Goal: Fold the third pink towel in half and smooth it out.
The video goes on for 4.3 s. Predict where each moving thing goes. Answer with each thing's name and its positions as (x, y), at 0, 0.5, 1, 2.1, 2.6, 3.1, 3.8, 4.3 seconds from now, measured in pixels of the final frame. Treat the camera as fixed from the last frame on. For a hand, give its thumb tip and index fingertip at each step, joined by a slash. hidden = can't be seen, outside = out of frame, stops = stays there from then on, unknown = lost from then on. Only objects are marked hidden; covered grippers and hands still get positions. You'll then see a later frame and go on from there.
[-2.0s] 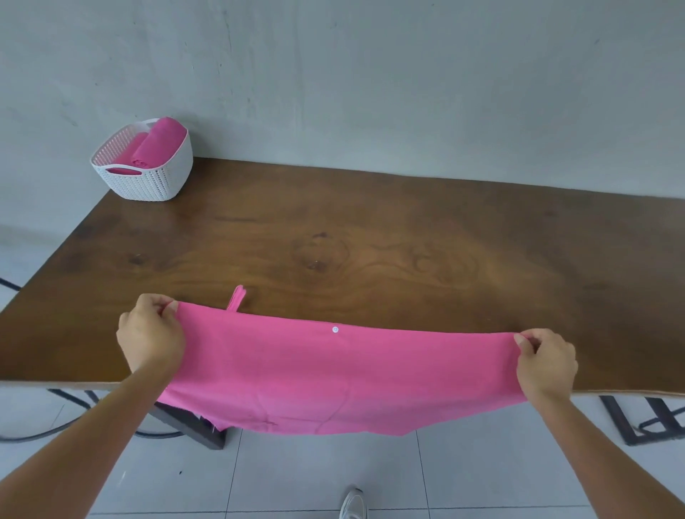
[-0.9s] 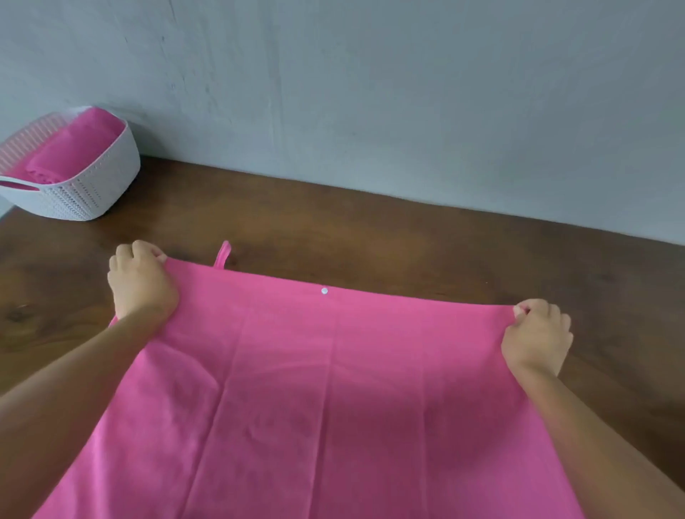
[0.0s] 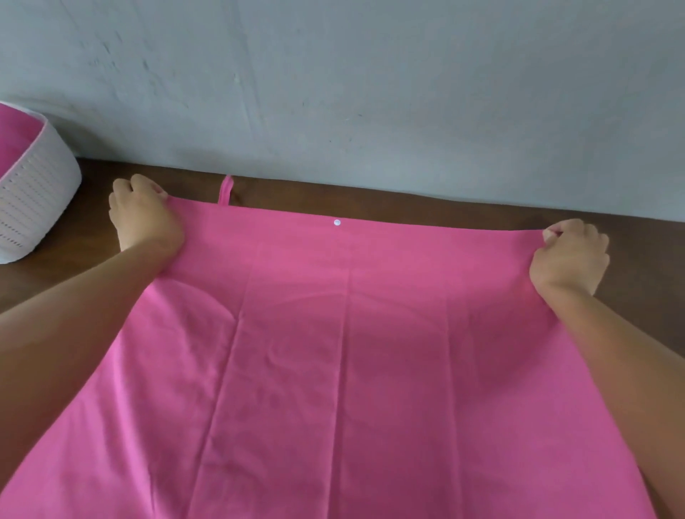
pink towel: (338, 391) (339, 348) (339, 354) (331, 417) (331, 417) (331, 417) outside outside
left hand: (153, 198)/(153, 194) (170, 170)/(156, 164) (170, 170)/(158, 167) (447, 362)/(451, 309) (456, 374)/(459, 323) (486, 374)/(480, 335) (616, 461)/(612, 462) (567, 452)/(560, 460)
right hand: (556, 240)/(553, 235) (545, 212)/(550, 208) (544, 205)/(570, 206) (582, 449)/(600, 391) outside outside outside outside

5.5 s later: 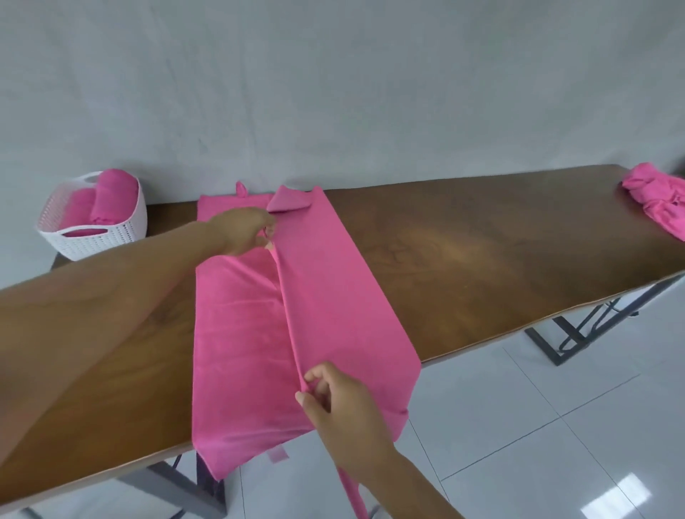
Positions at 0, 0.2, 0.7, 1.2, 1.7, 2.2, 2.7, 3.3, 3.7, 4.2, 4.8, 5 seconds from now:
pink towel: (305, 326) (289, 333) (272, 338) (276, 332) (276, 332) (276, 332) (276, 332) (276, 332) (272, 313) (269, 296) stops
left hand: (265, 242)/(264, 240) (232, 242)/(233, 240) (175, 277)/(172, 277) (222, 327)/(216, 300) (264, 328)/(255, 302) (282, 361)/(268, 335) (293, 284)/(267, 276) (272, 238)/(263, 241) (254, 242)/(237, 242) (215, 221)/(203, 232) (194, 231)/(182, 234) (196, 223)/(184, 229)
right hand: (300, 390)/(303, 389) (255, 399)/(259, 394) (197, 457)/(187, 433) (283, 409)/(271, 398) (337, 337)/(329, 332) (346, 317)/(338, 312) (344, 303)/(333, 296) (328, 275)/(320, 268) (295, 237)/(290, 211) (287, 215)/(267, 208) (296, 210)/(299, 207) (300, 210)/(303, 208)

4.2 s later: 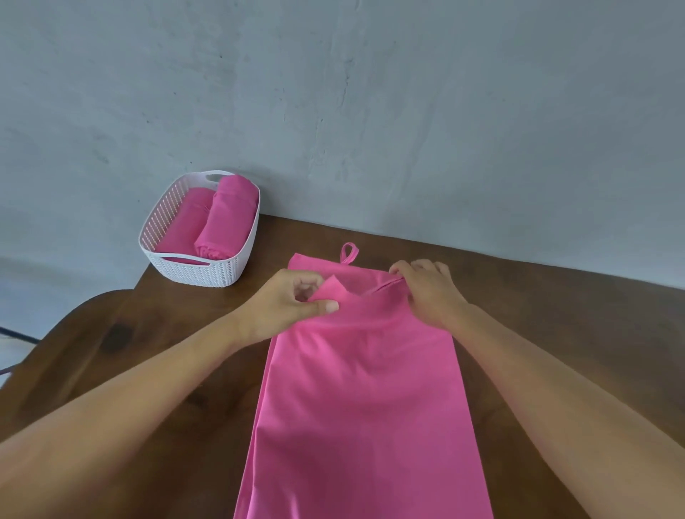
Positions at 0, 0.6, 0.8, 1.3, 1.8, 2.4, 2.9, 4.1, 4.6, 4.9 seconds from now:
pink towel: (364, 401) (363, 386) (361, 386) (364, 399) (367, 458) outside outside outside outside outside
left hand: (339, 307)/(318, 311) (301, 272)/(287, 277) (306, 263)/(291, 273) (303, 265)/(295, 273) (300, 333)/(298, 337) (312, 416)/(309, 426) outside outside outside outside
right hand: (419, 292)/(394, 272) (430, 286)/(432, 277) (436, 290)/(437, 283) (447, 310)/(447, 309) (452, 387)/(448, 379) (497, 489)/(487, 468) outside outside outside outside

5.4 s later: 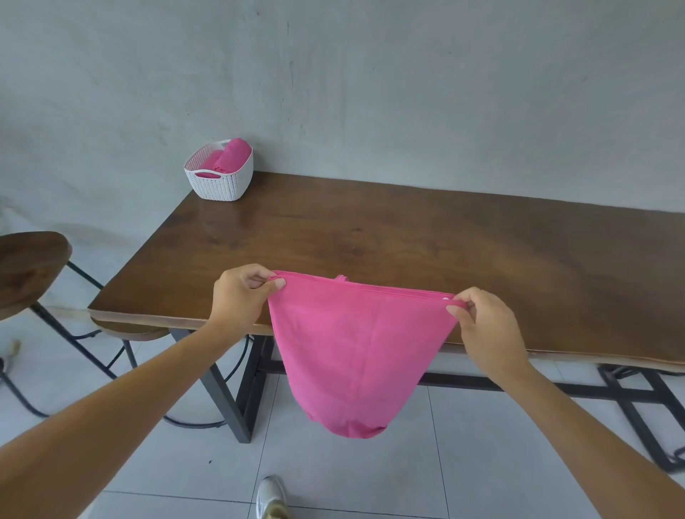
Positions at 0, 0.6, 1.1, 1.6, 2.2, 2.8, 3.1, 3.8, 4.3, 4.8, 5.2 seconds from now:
pink towel: (353, 353) (352, 349) (356, 325) (369, 313) (383, 273) (386, 253) (385, 257) (379, 278) stops
left hand: (282, 282)/(280, 284) (289, 272)/(286, 276) (297, 253)/(296, 256) (317, 222)/(310, 227) (333, 193)/(323, 197) (339, 177)/(328, 179) (340, 174)/(332, 177) (398, 230)/(392, 220) (397, 230)/(391, 219) (392, 239)/(401, 229) (458, 308)/(467, 290)
right hand: (454, 305)/(453, 311) (435, 288)/(436, 289) (424, 270)/(424, 272) (429, 235)/(433, 238) (431, 203)/(437, 207) (433, 185)/(440, 187) (432, 191)/(443, 186) (416, 208)/(426, 201) (427, 248)/(436, 236) (456, 299)/(470, 289) (479, 336)/(495, 333)

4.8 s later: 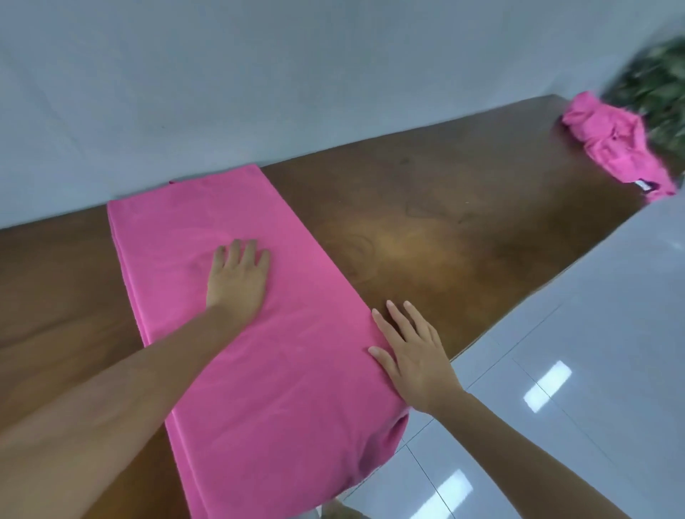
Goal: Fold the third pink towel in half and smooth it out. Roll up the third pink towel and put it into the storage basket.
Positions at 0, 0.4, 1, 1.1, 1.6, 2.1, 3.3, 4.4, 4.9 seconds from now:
pink towel: (257, 342) (257, 342) (257, 342) (258, 333) (262, 345) (267, 348) (305, 366) (251, 326) (253, 338)
left hand: (250, 279)/(254, 256) (384, 359)/(380, 323) (406, 388)/(386, 339) stops
right hand: (374, 343)/(378, 310) (422, 382)/(427, 354) (413, 421)/(403, 408) (413, 427)/(400, 418) (427, 438)/(419, 450) (424, 461)/(418, 461) (452, 409)/(445, 411) (410, 373)/(417, 372) (412, 374)/(422, 385)

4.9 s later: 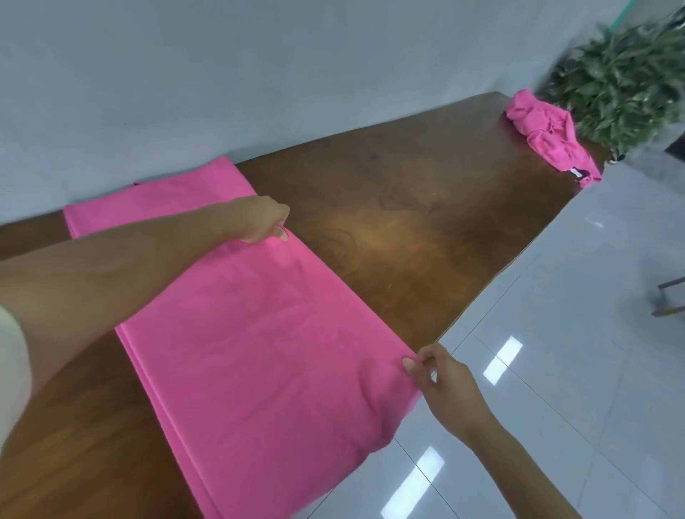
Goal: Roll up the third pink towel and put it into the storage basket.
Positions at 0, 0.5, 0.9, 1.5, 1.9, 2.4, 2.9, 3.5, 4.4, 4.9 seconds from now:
pink towel: (252, 337) (284, 400) (250, 463) (231, 399) (217, 406) (217, 406) (217, 406) (214, 367) (185, 342) (185, 339)
right hand: (407, 355)/(416, 365) (428, 408)/(444, 432) outside outside outside (345, 518)/(333, 514) (294, 395)/(282, 395) (244, 325)/(233, 319) (181, 218)/(128, 213) (181, 205)/(160, 209)

